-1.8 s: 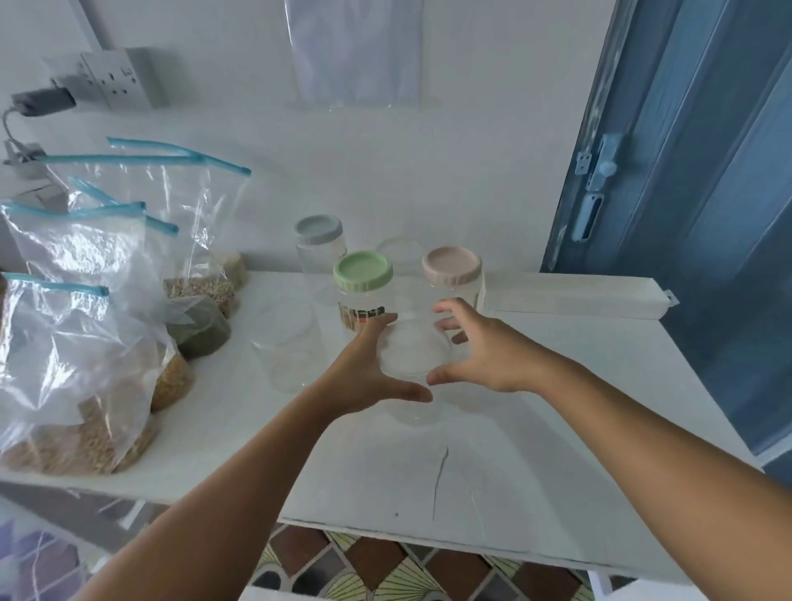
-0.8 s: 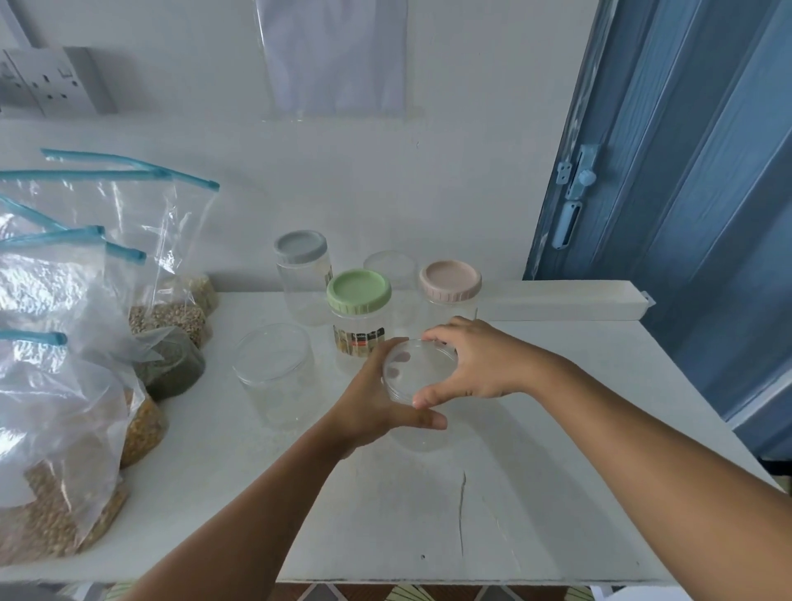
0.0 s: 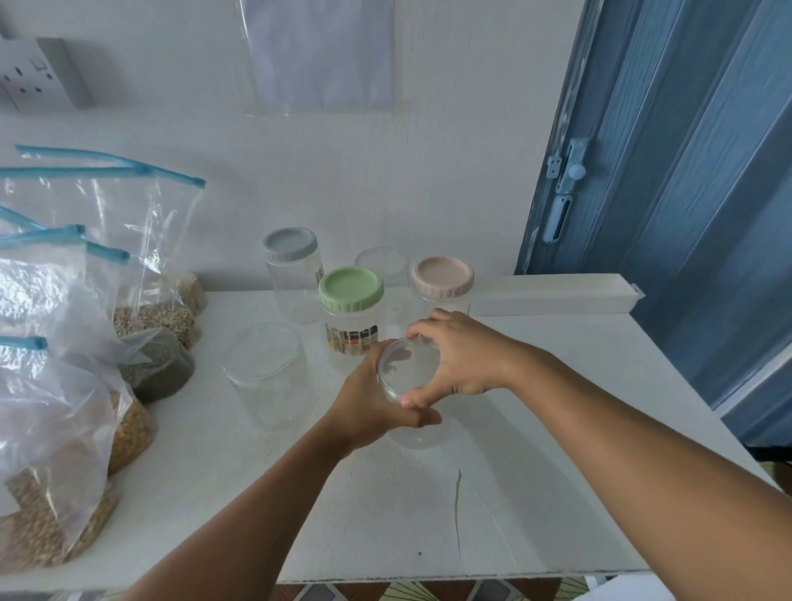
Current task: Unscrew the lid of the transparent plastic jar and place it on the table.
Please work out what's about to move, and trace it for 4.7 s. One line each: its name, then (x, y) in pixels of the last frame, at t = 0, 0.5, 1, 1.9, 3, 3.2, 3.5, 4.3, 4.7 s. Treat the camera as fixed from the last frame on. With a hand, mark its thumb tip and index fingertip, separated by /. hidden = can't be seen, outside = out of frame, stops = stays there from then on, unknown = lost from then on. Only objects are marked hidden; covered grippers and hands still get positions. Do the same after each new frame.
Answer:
transparent plastic jar: (413, 399) (413, 399) (413, 400) (418, 399) (413, 392) (413, 395) (413, 395) (409, 393) (376, 396)
transparent jar lid: (411, 368) (412, 368) (413, 369) (418, 369) (410, 363) (410, 366) (411, 366) (412, 342) (462, 389)
left hand: (439, 418)/(409, 344) (440, 419)/(408, 345) (442, 421)/(410, 348) (451, 420)/(413, 348) (444, 412)/(402, 341) (445, 412)/(402, 341) (444, 413)/(402, 341) (437, 415)/(401, 343) (405, 422)/(365, 346)
right hand: (401, 402)/(406, 334) (388, 400)/(422, 354) (401, 406)/(402, 354) (416, 407)/(396, 341) (393, 395)/(422, 339) (413, 399)/(408, 345) (404, 402)/(410, 345) (427, 388)/(392, 307) (437, 423)/(463, 357)

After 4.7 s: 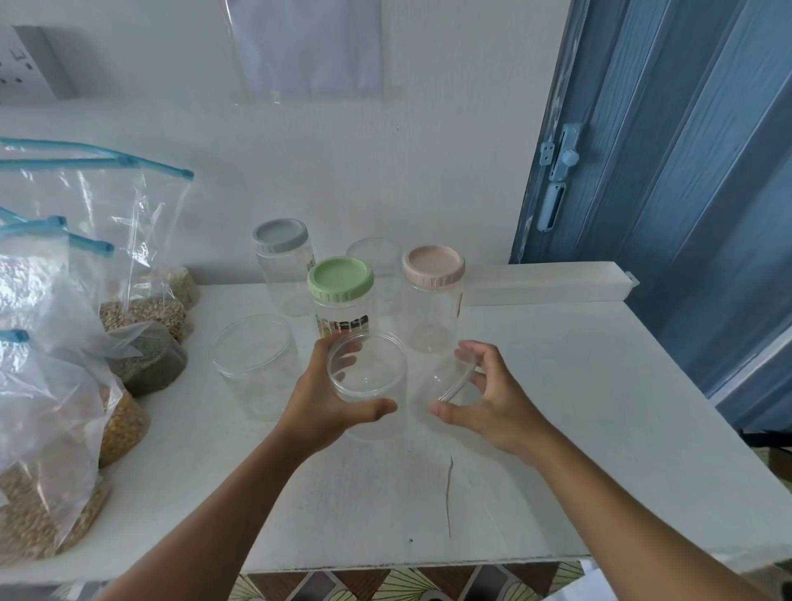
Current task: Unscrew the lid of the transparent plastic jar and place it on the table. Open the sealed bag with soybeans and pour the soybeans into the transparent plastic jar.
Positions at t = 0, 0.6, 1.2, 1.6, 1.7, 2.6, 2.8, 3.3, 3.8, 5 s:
transparent plastic jar: (369, 387) (357, 388) (346, 381) stops
transparent jar lid: (453, 378) (430, 404) (405, 411) stops
zip bag of soybeans: (47, 456) (47, 456) (47, 456) (23, 446) (23, 446) (49, 435) (53, 436) (70, 435) (71, 430) (178, 386)
left hand: (395, 411)/(355, 336) (385, 418)/(336, 342) outside/(9, 312) outside outside outside/(18, 329) outside/(12, 328) outside outside (109, 239)/(120, 202)
right hand: (427, 411)/(454, 347) (414, 416)/(443, 348) (91, 369)/(101, 334) (9, 350)/(14, 343) (17, 352)/(25, 348) (77, 337)/(78, 335) (49, 347)/(60, 325) (97, 344)/(97, 338) (72, 343)/(89, 340) (89, 298)/(79, 320)

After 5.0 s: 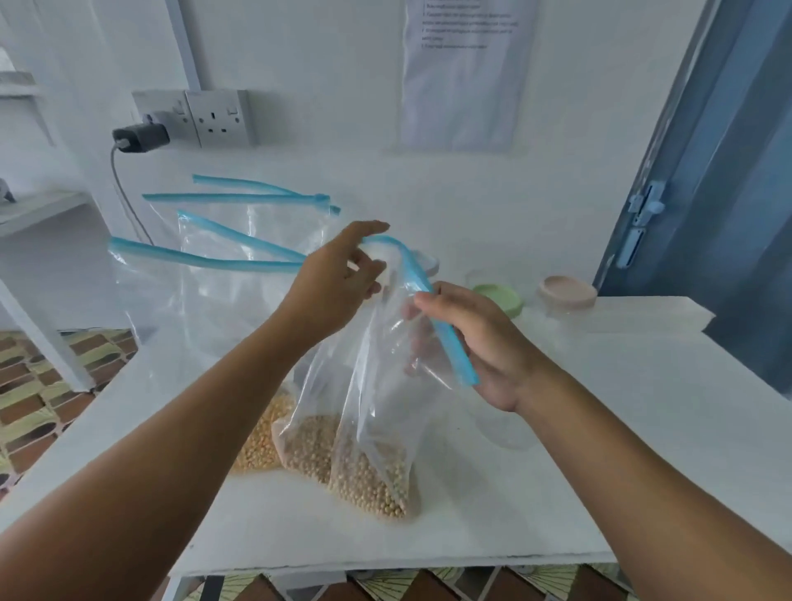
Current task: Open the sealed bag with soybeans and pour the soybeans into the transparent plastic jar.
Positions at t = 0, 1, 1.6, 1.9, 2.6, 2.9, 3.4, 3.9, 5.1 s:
zip bag of soybeans: (369, 390) (358, 378) (351, 389) (364, 394) (378, 398) (377, 406) (382, 387) (394, 388) (413, 362)
left hand: (380, 259)/(387, 230) (327, 290)/(305, 310) (311, 297)/(273, 318) (314, 294)/(278, 316) (371, 313)/(345, 353) (371, 340)/(367, 365) (294, 434)/(293, 441) (314, 433)/(291, 440) (316, 369)/(337, 354)
right hand: (411, 302)/(406, 318) (425, 313)/(439, 302) (456, 305)/(421, 303) (464, 304)/(429, 308) (374, 238)/(371, 285) (361, 299)/(394, 318) (405, 275)/(397, 283) (428, 280)/(417, 286) (471, 265)/(455, 269)

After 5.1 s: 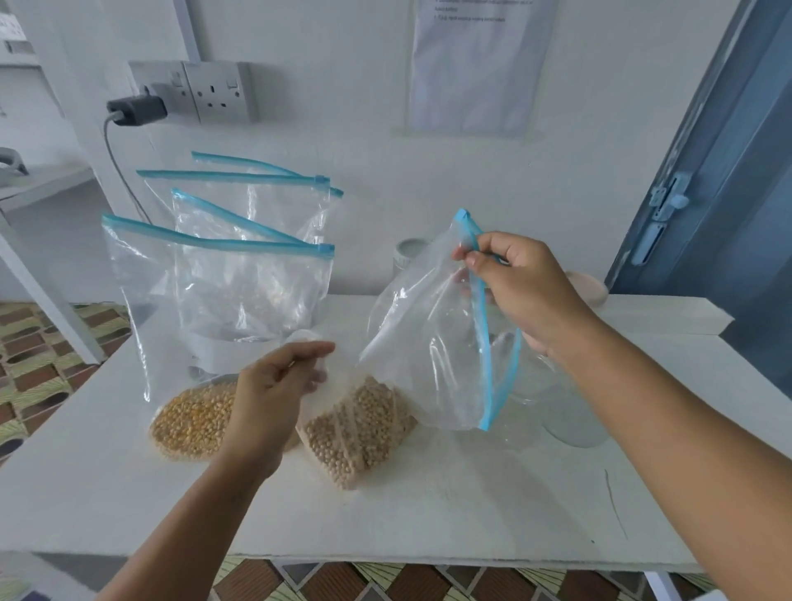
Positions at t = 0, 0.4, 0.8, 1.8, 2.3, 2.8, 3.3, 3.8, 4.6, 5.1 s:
zip bag of soybeans: (402, 359) (388, 330) (385, 308) (445, 286) (450, 276) (422, 272) (421, 272) (399, 275) (431, 286) (440, 276)
left hand: (306, 360)/(328, 345) (273, 308)/(301, 296) (266, 266)/(293, 251) (338, 235)/(375, 218) (341, 238)/(382, 213) (306, 275)/(337, 251) (329, 333)/(345, 297) (402, 408)/(393, 397) (361, 298)/(359, 305) (371, 248)/(369, 254)
right hand: (472, 258)/(454, 262) (505, 240)/(492, 242) (518, 232)/(500, 234) (573, 217)/(555, 218) (568, 201)/(556, 202) (514, 157)/(505, 163) (473, 144)/(464, 144) (448, 135)/(440, 129) (562, 182)/(555, 174) (581, 210)/(566, 206)

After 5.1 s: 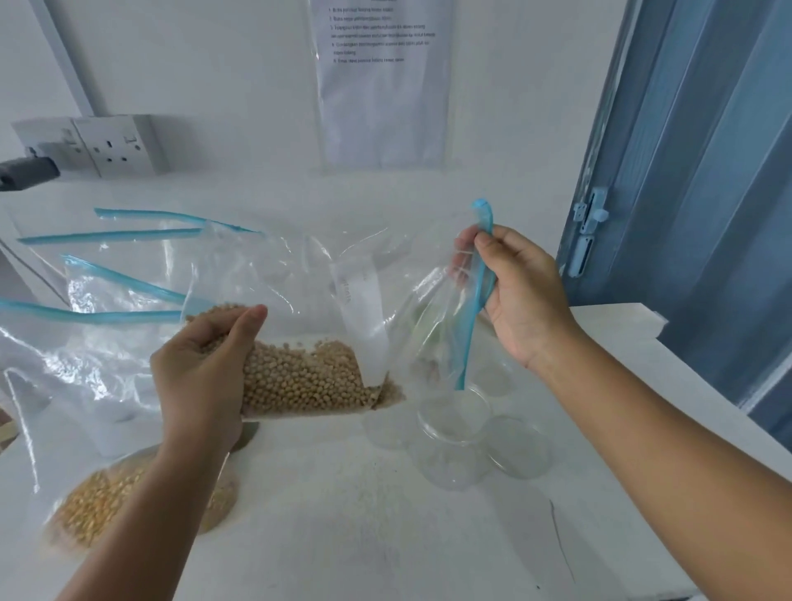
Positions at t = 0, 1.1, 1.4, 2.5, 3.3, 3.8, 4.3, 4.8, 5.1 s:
zip bag of soybeans: (340, 328) (348, 335) (351, 331) (359, 317) (361, 312) (362, 312) (361, 308) (347, 295) (344, 298)
left hand: (262, 307)/(258, 315) (269, 300)/(261, 299) (273, 293)/(266, 294) (283, 270)/(275, 272) (289, 253)/(280, 253) (293, 251)/(285, 252) (296, 244)/(290, 245) (273, 228)/(265, 232) (271, 230)/(259, 234)
right hand: (479, 245)/(462, 244) (481, 286)/(468, 286) (485, 282)/(473, 280) (491, 279)/(479, 275) (495, 291)/(485, 287) (497, 297)/(488, 293) (494, 296)/(484, 291) (479, 282)/(469, 277) (475, 282)/(464, 277)

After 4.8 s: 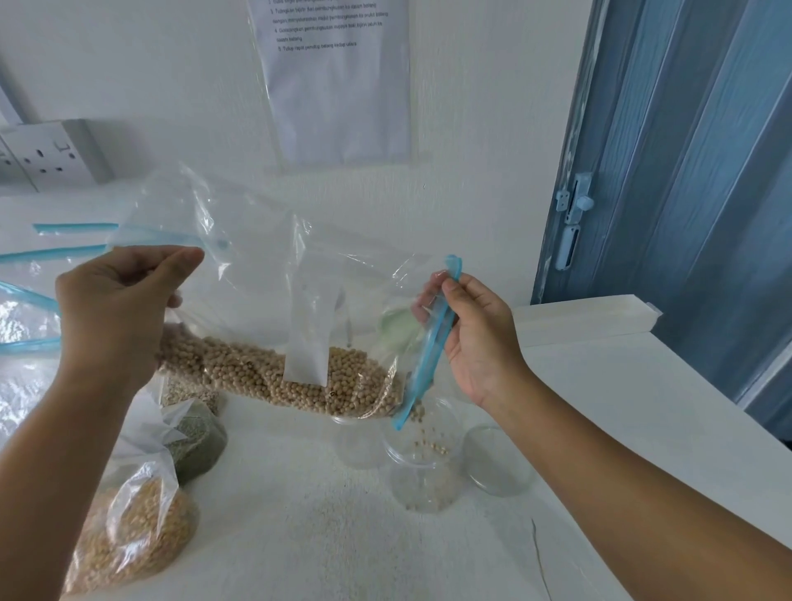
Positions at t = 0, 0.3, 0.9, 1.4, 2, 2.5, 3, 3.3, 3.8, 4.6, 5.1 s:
left hand: (187, 243)/(185, 246) (190, 244)/(180, 249) (201, 242)/(190, 243) (200, 236)/(187, 231) (199, 233)/(188, 231) (203, 232)/(191, 227) (202, 236)/(191, 230) (200, 235)/(189, 233) (186, 224)/(175, 225) (195, 232)/(184, 225) (190, 231)/(180, 227)

